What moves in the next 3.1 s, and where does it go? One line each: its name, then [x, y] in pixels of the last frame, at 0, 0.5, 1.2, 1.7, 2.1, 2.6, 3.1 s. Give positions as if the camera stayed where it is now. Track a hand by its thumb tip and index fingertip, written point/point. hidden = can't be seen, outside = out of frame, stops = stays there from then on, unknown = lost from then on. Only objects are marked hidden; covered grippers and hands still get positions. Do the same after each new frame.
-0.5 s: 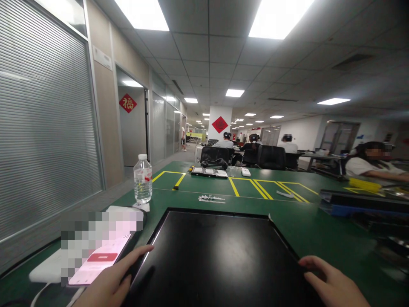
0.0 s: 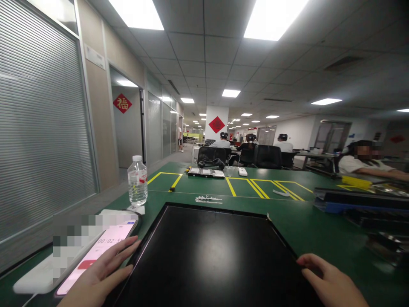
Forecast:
left hand: [130, 256]/[133, 239] [131, 256]/[134, 244] [134, 253]/[137, 245] [136, 256]/[139, 245] [136, 250]/[142, 250] [131, 252]/[141, 248] [131, 251]/[141, 246]

